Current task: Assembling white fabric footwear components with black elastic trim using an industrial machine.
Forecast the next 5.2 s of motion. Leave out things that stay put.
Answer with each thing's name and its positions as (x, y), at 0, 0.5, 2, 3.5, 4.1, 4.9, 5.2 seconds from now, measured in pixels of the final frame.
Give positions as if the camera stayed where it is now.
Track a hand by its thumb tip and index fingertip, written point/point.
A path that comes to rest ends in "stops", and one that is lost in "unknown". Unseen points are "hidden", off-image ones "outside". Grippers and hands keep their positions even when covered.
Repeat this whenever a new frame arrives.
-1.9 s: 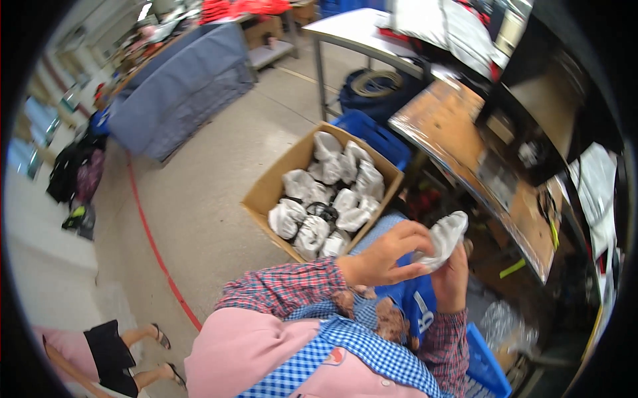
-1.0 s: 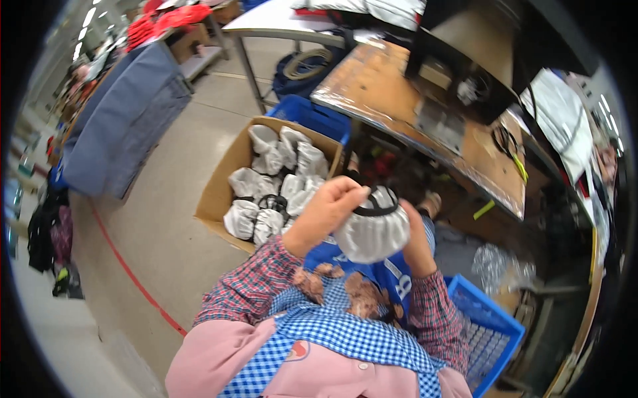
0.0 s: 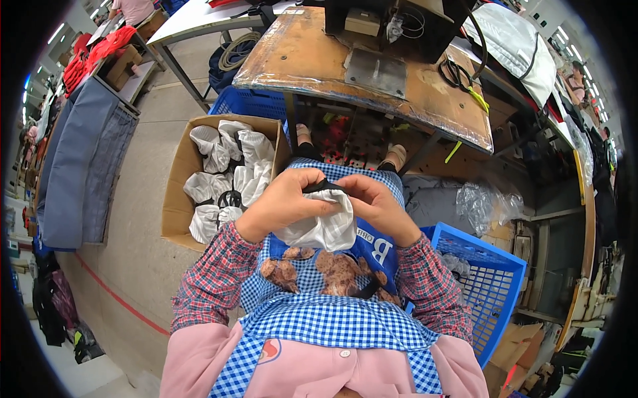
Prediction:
white fabric shoe cover with black trim: (321, 219) (313, 234) (347, 98) (350, 67) (349, 129) (361, 155) (355, 154)
left hand: (334, 208)/(325, 202) (342, 226)/(342, 209) (360, 80)/(370, 85) (357, 52)/(372, 49) (356, 111)/(374, 105) (359, 140)/(357, 117) (348, 136)/(346, 120)
right hand: (341, 199)/(334, 188) (349, 205)/(333, 193) (395, 86)/(393, 81) (398, 49)/(393, 51) (381, 95)/(371, 101) (359, 116)/(359, 118) (356, 119)/(357, 122)

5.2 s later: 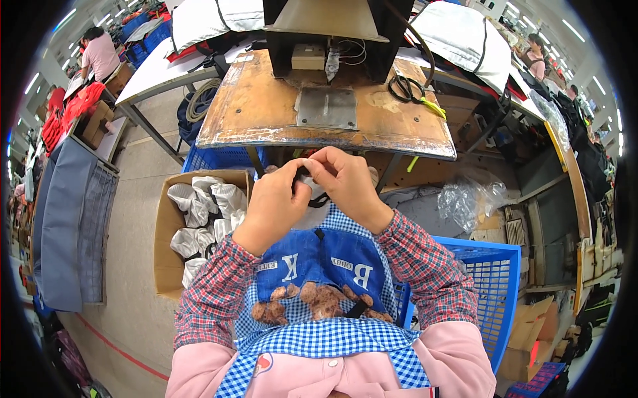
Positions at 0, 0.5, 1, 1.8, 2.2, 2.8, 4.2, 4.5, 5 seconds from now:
white fabric shoe cover with black trim: (313, 197) (299, 203) (310, 139) (315, 122) (317, 122) (318, 121) (308, 122) (311, 116) (488, 248)
left hand: (303, 182)/(300, 165) (303, 165)/(305, 162) (316, 103)/(314, 107) (320, 87)/(318, 87) (320, 85)/(321, 86) (319, 85)/(321, 86) (314, 84)/(317, 86) (316, 78)/(317, 80) (468, 293)/(493, 257)
right hand: (307, 165)/(311, 165) (320, 148)/(319, 156) (334, 96)/(332, 109) (337, 80)/(336, 90) (340, 79)/(337, 87) (343, 78)/(339, 86) (334, 90)/(329, 93) (338, 84)/(332, 86) (346, 193)/(342, 194)

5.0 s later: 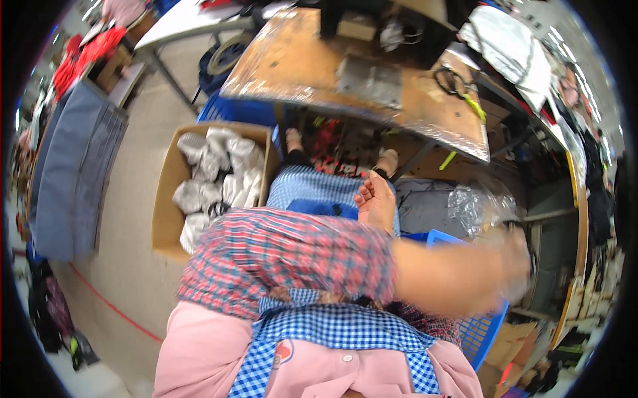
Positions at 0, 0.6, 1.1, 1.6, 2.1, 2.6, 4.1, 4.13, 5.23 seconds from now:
white fabric shoe cover with black trim: (242, 189) (242, 189) (244, 190) (214, 188) (286, 211) (291, 238) (340, 82) (340, 81) (349, 75)
left hand: (489, 304)/(518, 273) (229, 209)/(226, 202) (235, 186)/(228, 183) (209, 177)/(201, 156) (269, 193)/(273, 189) (288, 205)/(290, 202) (344, 61)/(344, 67) (344, 62)/(343, 67) (352, 55)/(355, 61)
right hand: (375, 172)/(371, 173) (395, 180)/(387, 180) (384, 181)/(375, 182) (323, 191)/(319, 185) (320, 184)/(310, 176) (337, 201)/(328, 179) (387, 69)/(385, 70) (387, 68)/(385, 69) (396, 55)/(386, 61)

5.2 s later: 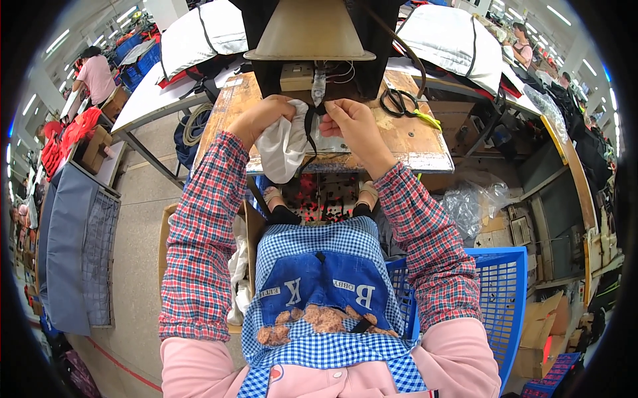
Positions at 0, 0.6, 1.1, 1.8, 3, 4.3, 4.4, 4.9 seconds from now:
white fabric shoe cover with black trim: (285, 142) (295, 180) (294, 205) (289, 190) (298, 149) (280, 178) (281, 178) (293, 162)
left hand: (292, 116)/(296, 120) (296, 163)/(296, 138) (297, 186)/(299, 175) (298, 167)/(302, 161) (302, 121)/(306, 116) (284, 151)/(296, 140) (283, 153)/(295, 142) (294, 139)/(307, 132)
right hand: (328, 103)/(322, 111) (317, 149)/(311, 157) (318, 167)/(315, 176) (323, 147)/(325, 160) (325, 106)/(326, 115) (331, 142)/(329, 147) (330, 146)/(328, 150) (322, 130)/(319, 133)

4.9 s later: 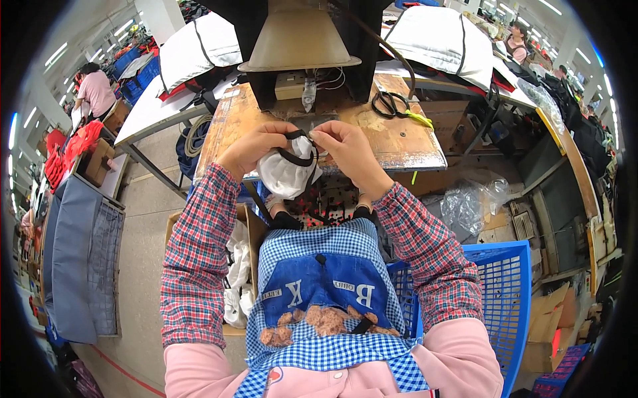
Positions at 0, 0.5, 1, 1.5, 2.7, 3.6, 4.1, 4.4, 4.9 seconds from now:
white fabric shoe cover with black trim: (288, 166) (295, 151) (296, 148) (298, 179) hidden hidden hidden hidden hidden
white fabric shoe cover with black trim: hidden hidden hidden hidden (225, 226) (299, 269) (311, 284) (268, 255) (290, 275)
left hand: (288, 144)/(301, 137) (291, 130)/(303, 124) (292, 127)/(304, 121) (299, 152)/(310, 144) (226, 229)/(225, 233) (294, 274)/(286, 261) (292, 273)/(294, 267) (254, 246)/(252, 241) (280, 265)/(280, 246)
right hand: (314, 134)/(312, 137) (317, 119)/(313, 123) (316, 116)/(312, 118) (307, 160)/(311, 150) (391, 259)/(392, 244) (312, 256)/(297, 242) (308, 267)/(302, 253) (322, 293)/(321, 292) (298, 266)/(291, 249)

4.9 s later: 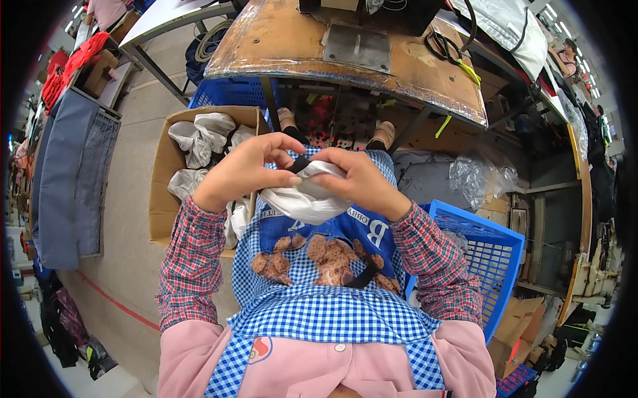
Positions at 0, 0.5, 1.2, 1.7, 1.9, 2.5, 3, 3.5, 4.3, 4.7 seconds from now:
white fabric shoe cover with black trim: (305, 194) (317, 214) (297, 206) (310, 154) (317, 112) (326, 55) (329, 49) (325, 48) (324, 94) (329, 117)
left hand: (297, 180)/(299, 157) (311, 185)/(321, 152) (303, 186)/(318, 176) (322, 132)/(333, 129) (327, 83)/(342, 81) (332, 31)/(336, 34) (337, 25)/(340, 27) (334, 24)/(341, 25) (331, 64)/(350, 61) (338, 82)/(336, 55)
right hand: (317, 185)/(311, 163) (331, 184)/(321, 171) (337, 181)/(323, 156) (364, 123)/(360, 112) (372, 81)/(369, 76) (375, 30)/(375, 32) (377, 22)/(375, 22) (379, 20)/(375, 22) (364, 53)/(353, 55) (345, 67)/(337, 76)

